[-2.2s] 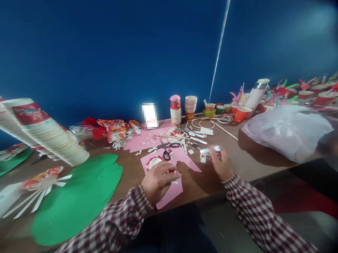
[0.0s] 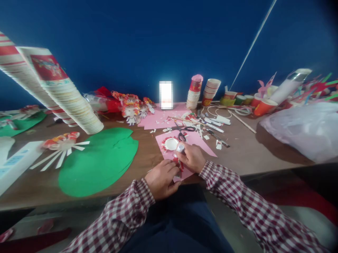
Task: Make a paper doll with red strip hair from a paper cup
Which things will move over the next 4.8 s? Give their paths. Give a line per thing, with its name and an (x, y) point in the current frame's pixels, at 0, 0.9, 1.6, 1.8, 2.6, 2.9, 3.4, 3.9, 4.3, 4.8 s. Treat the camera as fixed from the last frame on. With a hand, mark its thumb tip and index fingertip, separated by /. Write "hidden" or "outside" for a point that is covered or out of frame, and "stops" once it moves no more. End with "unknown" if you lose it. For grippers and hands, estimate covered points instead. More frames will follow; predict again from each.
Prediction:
white glue stick: (179, 150) (179, 150) (179, 151) (179, 152) (198, 141) (220, 136) (212, 138) stops
round paper cup doll head with red strip hair: (171, 144) (171, 144) (171, 144) (171, 144) (171, 144) (171, 144) (171, 144) (169, 145) (184, 153) (181, 167)
paper doll body cutout: (178, 166) (178, 167) (178, 169) (178, 169) (178, 170) (175, 166) (174, 167) (177, 173) stops
left hand: (180, 182)/(181, 174) (181, 183)/(182, 174) (180, 183)/(182, 173) (181, 183)/(181, 174) (179, 183)/(183, 174) (175, 177)/(179, 174) (168, 147)/(165, 141) (169, 147)/(169, 136) (179, 151)/(180, 137) (178, 156)/(184, 145)
right hand: (178, 152)/(178, 148) (177, 151)/(178, 148) (177, 153)/(179, 151) (177, 154)/(179, 152) (199, 144)/(197, 137) (219, 139)/(216, 131) (182, 171)/(180, 158) (181, 181)/(176, 168) (189, 150)/(178, 152) (183, 158)/(177, 154)

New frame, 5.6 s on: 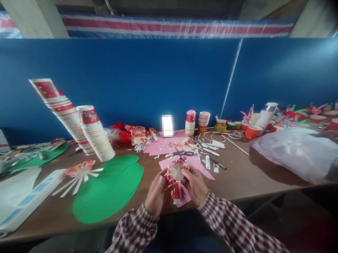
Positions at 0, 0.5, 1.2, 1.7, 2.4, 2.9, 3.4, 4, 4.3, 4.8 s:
round paper cup doll head with red strip hair: (177, 171) (159, 169) (167, 172) (167, 172) (164, 171) (160, 171) (162, 169) (165, 168) (163, 168) (162, 166)
paper doll body cutout: (177, 193) (177, 193) (179, 190) (180, 188) (180, 183) (180, 180) (181, 183) (178, 185) (182, 183) (183, 184)
left hand: (164, 174)/(170, 170) (159, 170)/(155, 169) (167, 173)/(166, 172) (166, 173)/(164, 172) (163, 172)/(161, 172) (161, 171)/(159, 170) unknown
right hand: (182, 168)/(183, 168) (178, 181)/(181, 174) (178, 198)/(184, 184) (177, 199)/(184, 182) (179, 195)/(179, 179) (180, 187)/(184, 178) (181, 181)/(183, 179) (178, 181)/(180, 180) (182, 186)/(183, 177) (205, 164)/(209, 161)

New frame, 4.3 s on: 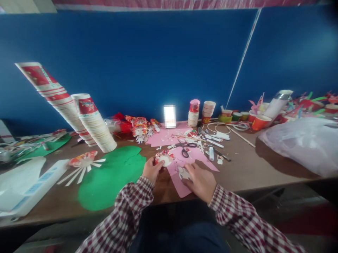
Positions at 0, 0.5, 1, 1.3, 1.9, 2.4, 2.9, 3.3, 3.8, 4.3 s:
white glue stick: (211, 153) (211, 153) (209, 153) (207, 151) (182, 159) (180, 163) (181, 161) (180, 160) (180, 162) (193, 150)
paper doll body cutout: (184, 174) (185, 175) (185, 175) (186, 174) (187, 178) (187, 183) (188, 181) (188, 181) (188, 182) (187, 178)
left hand: (165, 160)/(162, 158) (163, 156)/(160, 151) (176, 174)/(177, 166) (191, 192)/(188, 175) stops
right hand: (184, 177)/(186, 168) (209, 156)/(213, 152) (214, 152)/(209, 149) (214, 151)/(208, 149) (182, 161)/(182, 160) (180, 166)/(179, 163) (180, 165)/(179, 162) (180, 165)/(179, 161) (181, 166)/(180, 163) (197, 151)/(193, 148)

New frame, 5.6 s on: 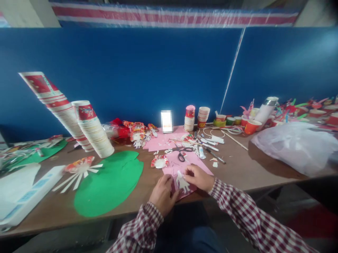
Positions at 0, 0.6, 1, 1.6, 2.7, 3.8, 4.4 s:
round paper cup doll head with red strip hair: (160, 162) (160, 162) (163, 164) (174, 158) (174, 159) (164, 154) hidden
paper doll body cutout: (183, 182) (188, 182) (188, 181) (180, 178) (180, 176) (165, 169) hidden
left hand: (179, 191)/(176, 178) (158, 163)/(156, 160) (159, 165)/(156, 157) (173, 159)/(170, 158) (173, 160)/(171, 159) (163, 154)/(161, 152) unknown
right hand: (184, 177)/(187, 177) (189, 179)/(189, 174) (188, 178)/(190, 175) (179, 172)/(182, 171) (180, 171)/(182, 169) (180, 169)/(179, 170) (174, 167)/(174, 168)

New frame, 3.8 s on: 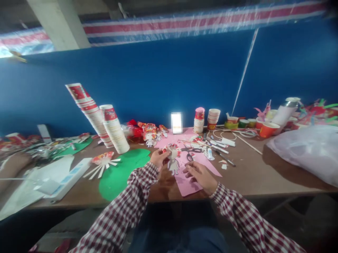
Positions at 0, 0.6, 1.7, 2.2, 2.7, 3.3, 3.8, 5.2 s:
round paper cup doll head with red strip hair: (173, 152) hidden (176, 152) (176, 151) (176, 152) (176, 151) (176, 152) (166, 158)
paper doll body cutout: (174, 166) hidden (175, 166) (177, 166) (176, 166) (176, 166) (176, 168) (166, 170)
right hand: (187, 166)/(187, 167) (182, 164)/(182, 165) (177, 158)/(179, 151) (178, 156)/(180, 151) (179, 157)/(180, 152) (178, 157)/(180, 151) (177, 158)/(179, 152) (181, 168)/(181, 158)

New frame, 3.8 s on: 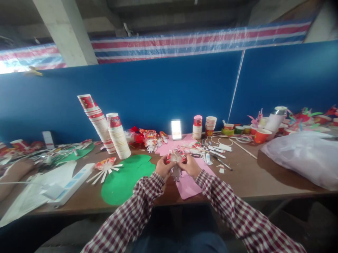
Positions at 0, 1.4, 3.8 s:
white glue stick: (207, 158) (207, 158) (229, 150)
round paper cup doll head with red strip hair: (176, 157) (167, 163) (168, 172)
paper doll body cutout: (176, 172) (167, 175) (169, 185)
left hand: (176, 162)/(174, 156) (165, 165)/(165, 161) (158, 178)/(160, 170)
right hand: (177, 163)/(179, 157) (181, 172)/(181, 163) (228, 154)/(230, 151)

